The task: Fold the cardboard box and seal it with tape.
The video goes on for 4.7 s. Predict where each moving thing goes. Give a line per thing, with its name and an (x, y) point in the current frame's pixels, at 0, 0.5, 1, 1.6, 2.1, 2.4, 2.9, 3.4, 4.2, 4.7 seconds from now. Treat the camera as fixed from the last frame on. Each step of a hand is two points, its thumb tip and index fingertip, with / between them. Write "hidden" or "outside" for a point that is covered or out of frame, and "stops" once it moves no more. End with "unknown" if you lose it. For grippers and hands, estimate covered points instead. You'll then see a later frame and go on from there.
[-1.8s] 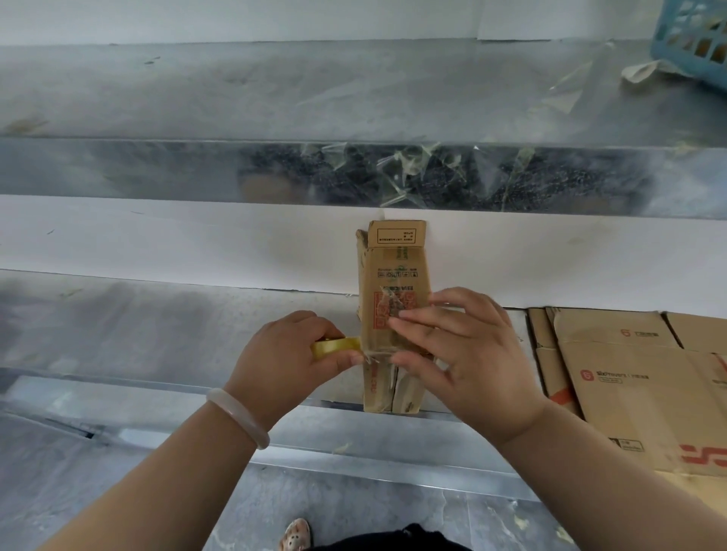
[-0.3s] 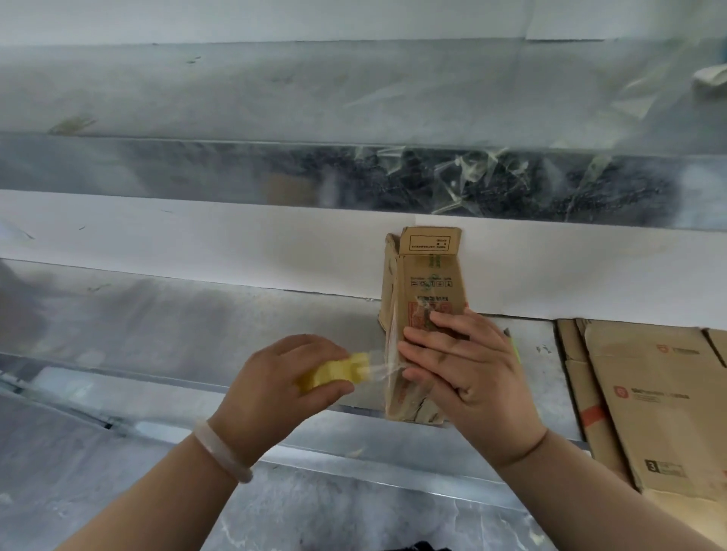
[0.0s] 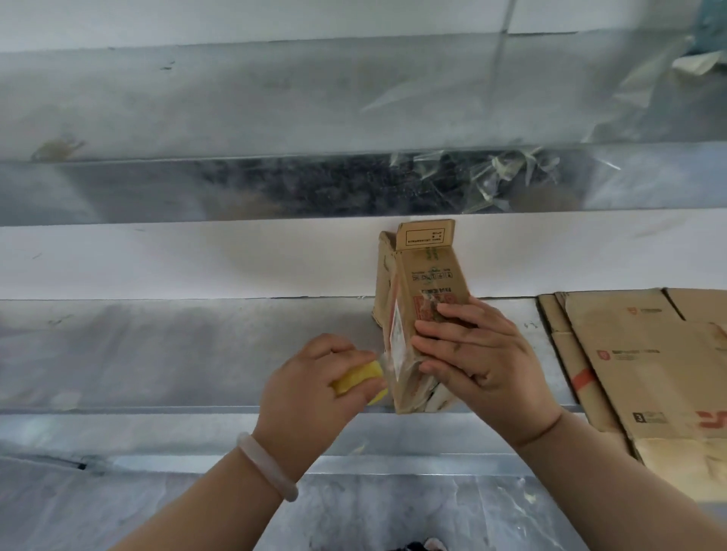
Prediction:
small cardboard box with red stripe and shipping label: (420, 316) (428, 321) (428, 321) (428, 321) (428, 321) (428, 321) (428, 321) (428, 321) (445, 317) (442, 319)
yellow tape roll: (357, 381) (369, 375) (368, 381) (365, 388) (368, 381) (369, 388) (319, 320) (299, 346) (300, 357) (300, 357)
green utility knife: hidden (503, 330) (513, 346) (409, 424) (397, 374) (398, 386) (553, 380) (506, 354) (537, 362) (537, 362)
left hand: (383, 382)/(378, 352) (391, 368)/(387, 374) (385, 371)/(389, 375) (380, 382)/(384, 373) (388, 366)/(382, 367) (387, 377)/(385, 377) (331, 335)/(332, 339) (325, 371)/(330, 369) (428, 342)/(406, 298) (416, 354)/(417, 317)
right hand: (421, 354)/(414, 334) (514, 334)/(516, 300) (526, 369)/(520, 354) (417, 470)/(396, 408) (396, 473)/(392, 381) (416, 427)/(409, 362) (558, 417)/(553, 374) (521, 368)/(523, 340) (487, 344)/(475, 303) (483, 365)/(479, 306)

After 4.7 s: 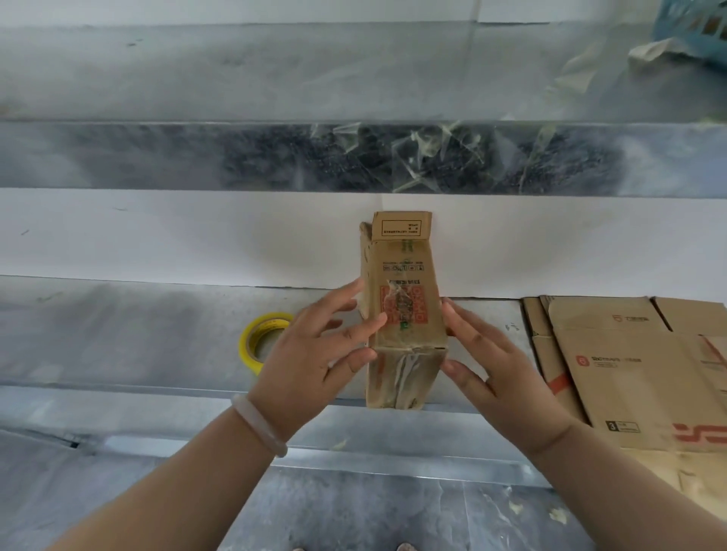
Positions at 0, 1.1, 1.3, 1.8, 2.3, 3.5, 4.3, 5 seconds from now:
small cardboard box with red stripe and shipping label: (402, 310) (401, 306) (401, 309) (403, 329) (438, 326) (403, 308) stops
yellow tape roll: (268, 343) (268, 343) (268, 343) (268, 343) (268, 343) (262, 325) (232, 320) (243, 350)
left hand: (373, 343)/(379, 307) (385, 342)/(400, 325) (382, 344)/(399, 325) (381, 331)/(388, 302) (345, 362)/(341, 337) (260, 357)/(270, 347) (230, 325)/(230, 323) (223, 368)/(248, 349)
right hand: (443, 358)/(442, 299) (442, 342)/(433, 320) (441, 350)/(447, 316) (459, 411)/(491, 334) (482, 416)/(546, 335) (334, 338)/(334, 296) (308, 319)/(299, 333) (362, 357)/(367, 367)

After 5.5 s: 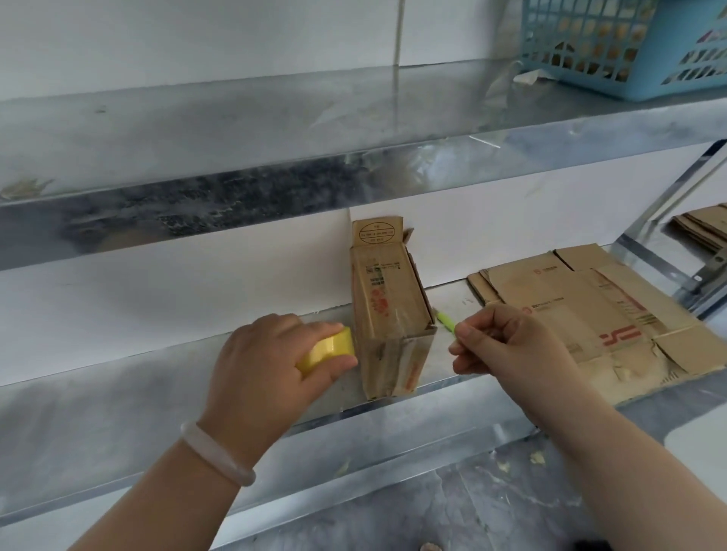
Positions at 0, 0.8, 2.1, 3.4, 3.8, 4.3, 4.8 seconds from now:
green utility knife: (448, 323) (448, 323) hidden hidden (453, 330) (422, 362) (347, 359)
left hand: (351, 354)/(340, 330) (352, 344)/(338, 332) (356, 340)/(343, 330) (350, 342)/(351, 344) (350, 348)/(353, 342) (339, 352)/(339, 353) (344, 354)/(340, 351)
right hand: (457, 326)/(457, 335) (434, 326)/(434, 340) (394, 336)/(392, 303) (381, 326)/(370, 297) (462, 342)/(467, 336) (423, 399)/(408, 349) (369, 413)/(353, 350)

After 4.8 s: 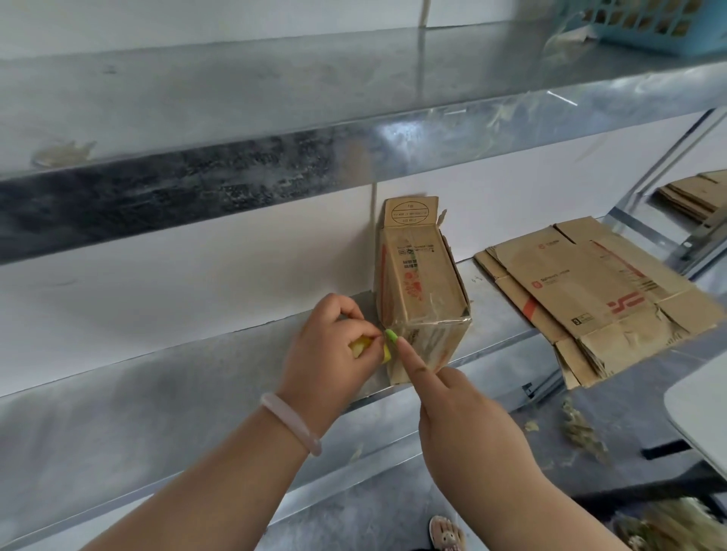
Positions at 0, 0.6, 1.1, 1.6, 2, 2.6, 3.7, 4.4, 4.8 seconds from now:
small cardboard box with red stripe and shipping label: (420, 292) (420, 292) (420, 292) (420, 292) (422, 279) (422, 279) (423, 279) (421, 315) (400, 322)
yellow tape roll: (368, 348) (349, 332) (294, 335) (306, 351) stops
green utility knife: (395, 341) (393, 340) (470, 294) (515, 316) stops
left hand: (381, 337)/(376, 335) (354, 317)/(351, 317) (326, 344)/(324, 348) (406, 324)/(390, 292) (434, 289)/(421, 271) (428, 297)/(398, 260) (447, 309)/(420, 273) (373, 312)/(358, 293) (351, 300)/(354, 292)
right hand: (419, 393)/(408, 330) (424, 387)/(399, 324) (496, 340)/(471, 289) (480, 338)/(478, 284) (460, 293)/(453, 265) (469, 286)/(467, 250) (466, 339)/(471, 279) (484, 265)/(472, 255) (444, 261)/(433, 268)

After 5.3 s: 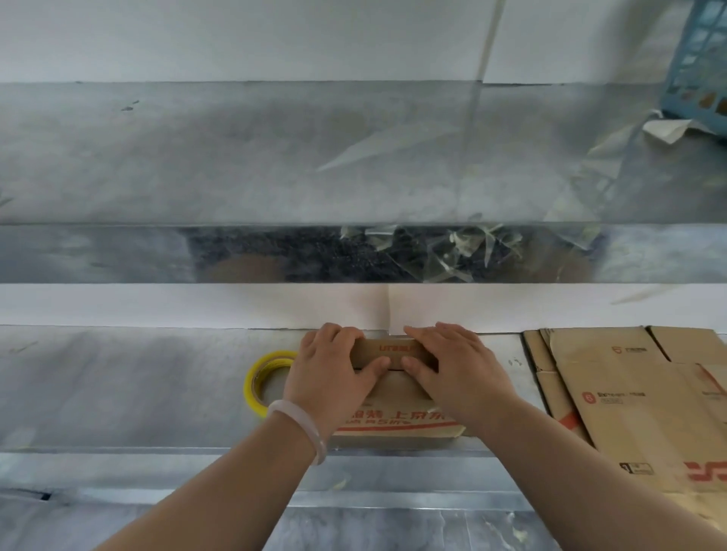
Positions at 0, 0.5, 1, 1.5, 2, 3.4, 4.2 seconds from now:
small cardboard box with red stripe and shipping label: (393, 389) (398, 388) (397, 391) (407, 395) (406, 382) (416, 421) (410, 399)
left hand: (387, 353)/(364, 335) (374, 343)/(370, 326) (369, 396)/(377, 363) (346, 375)/(343, 363) (337, 406)/(310, 359) (344, 406)/(331, 383) (358, 429)/(324, 333)
right hand: (403, 350)/(405, 318) (425, 347)/(407, 323) (436, 396)/(422, 364) (452, 376)/(499, 323) (493, 400)/(485, 367) (497, 372)/(496, 374) (482, 412)/(473, 324)

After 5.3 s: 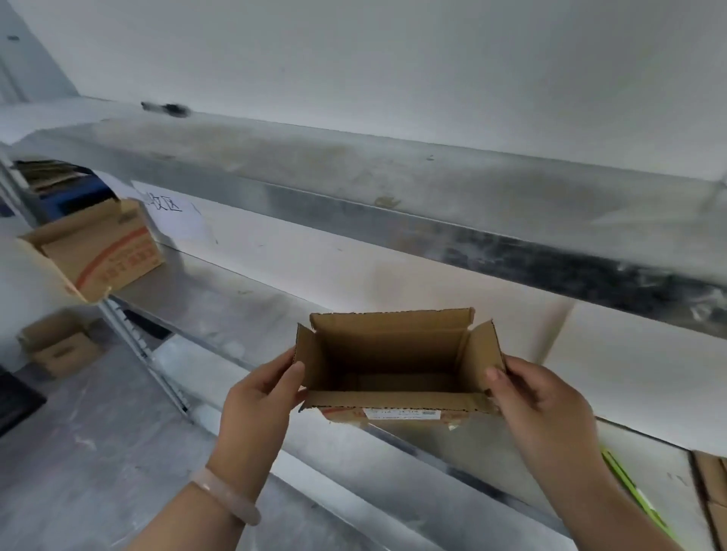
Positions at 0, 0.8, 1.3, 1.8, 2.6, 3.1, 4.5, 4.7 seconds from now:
small cardboard box with red stripe and shipping label: (396, 368) (105, 276) (94, 249) (67, 234) hidden hidden hidden hidden
left hand: (299, 363)/(304, 346) (27, 292)/(36, 279) (41, 265)/(42, 259) (16, 257)/(22, 241) (208, 355)/(250, 329) outside outside outside
right hand: (489, 369)/(482, 362) (176, 245)/(175, 246) (145, 228)/(171, 225) (110, 236)/(111, 248) (194, 379)/(268, 359) outside outside outside

